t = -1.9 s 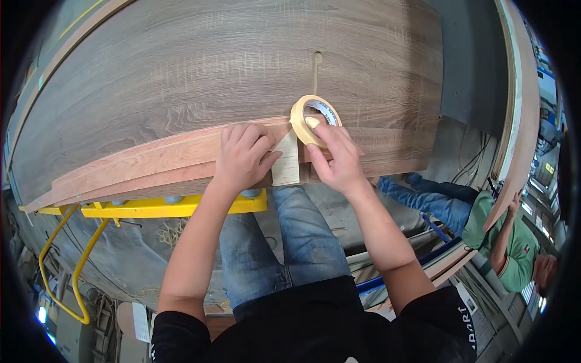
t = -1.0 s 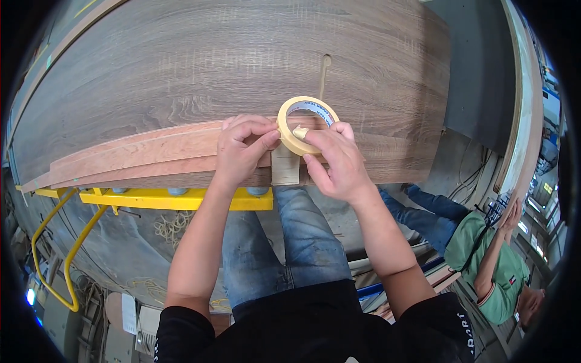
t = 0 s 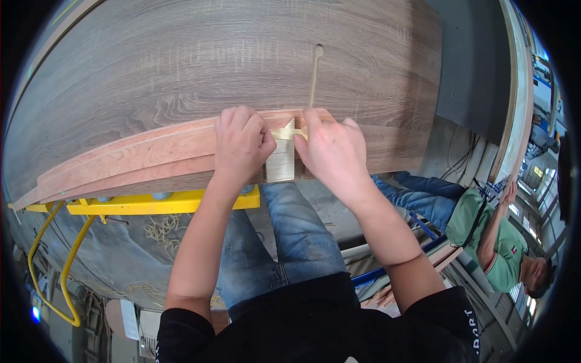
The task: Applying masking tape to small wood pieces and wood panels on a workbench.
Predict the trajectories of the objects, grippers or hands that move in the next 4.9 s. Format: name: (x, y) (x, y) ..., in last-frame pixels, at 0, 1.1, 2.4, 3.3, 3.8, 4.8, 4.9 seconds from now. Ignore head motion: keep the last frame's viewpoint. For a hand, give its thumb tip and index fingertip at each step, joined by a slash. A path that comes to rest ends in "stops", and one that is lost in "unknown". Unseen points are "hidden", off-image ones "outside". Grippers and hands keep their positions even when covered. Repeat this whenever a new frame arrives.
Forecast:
roll of yellow masking tape: (310, 136) (316, 139) (376, 100) (359, 96) stops
small pale mitered wood piece: (281, 160) (281, 160) (281, 160) (281, 160) (242, 166) (236, 175) (239, 175)
long narrow reddish plywood strip: (141, 162) (141, 162) (141, 162) (141, 162) (88, 163) (96, 164) (99, 164)
left hand: (264, 133)/(262, 129) (288, 141)/(272, 112) (283, 133)/(273, 114) (247, 140)/(219, 113) (149, 117)/(113, 149) (148, 137)/(106, 151) (148, 148)/(108, 154)
right hand: (299, 138)/(309, 124) (300, 147)/(307, 131) (354, 113)/(359, 95) (254, 121)/(254, 108) (243, 128)/(245, 114) (244, 134)/(256, 110) (250, 135)/(260, 109)

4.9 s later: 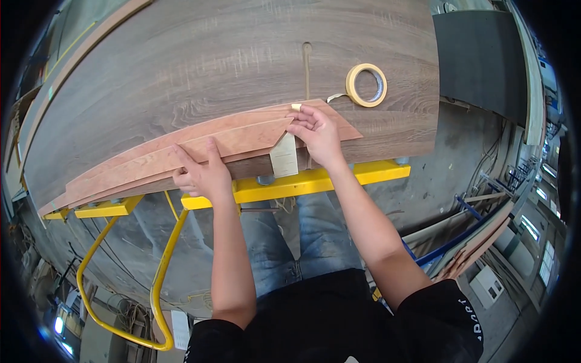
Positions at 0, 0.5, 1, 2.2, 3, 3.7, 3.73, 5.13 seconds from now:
small pale mitered wood piece: (284, 156) (290, 165) (297, 170) (292, 170) (290, 176) (290, 175) (291, 174) (281, 186)
long narrow reddish plywood strip: (159, 164) (174, 158) (180, 164) (188, 165) (192, 167) (191, 167) (192, 166) (159, 176)
left hand: (210, 143)/(174, 151) (256, 164)/(243, 149) (284, 160)/(276, 148) (268, 156)/(270, 151) (268, 163)/(267, 157) (270, 171)/(268, 174) (267, 171)/(262, 174) (275, 178)/(261, 169)
right hand: (289, 126)/(294, 107) (295, 125)/(299, 107) (295, 132)/(297, 114) (290, 146)/(293, 121) (288, 152)/(291, 127) (287, 150)/(295, 125) (288, 149)/(296, 124) (278, 159)/(285, 134)

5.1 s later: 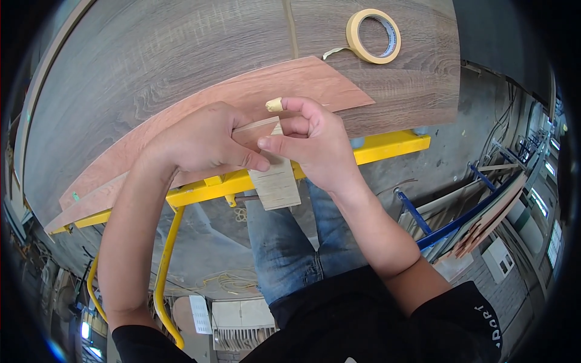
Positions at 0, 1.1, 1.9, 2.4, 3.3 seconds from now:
small pale mitered wood piece: (273, 175) (271, 168) (272, 170) (270, 169) (260, 154)
left hand: (262, 169)/(242, 159) (272, 155)/(259, 121) (274, 155)/(265, 122) (274, 161)/(246, 140) (264, 140)/(217, 133)
right hand: (264, 143)/(272, 106) (273, 128)/(281, 94) (274, 124)/(278, 91) (271, 125)/(278, 95) (257, 130)/(266, 88)

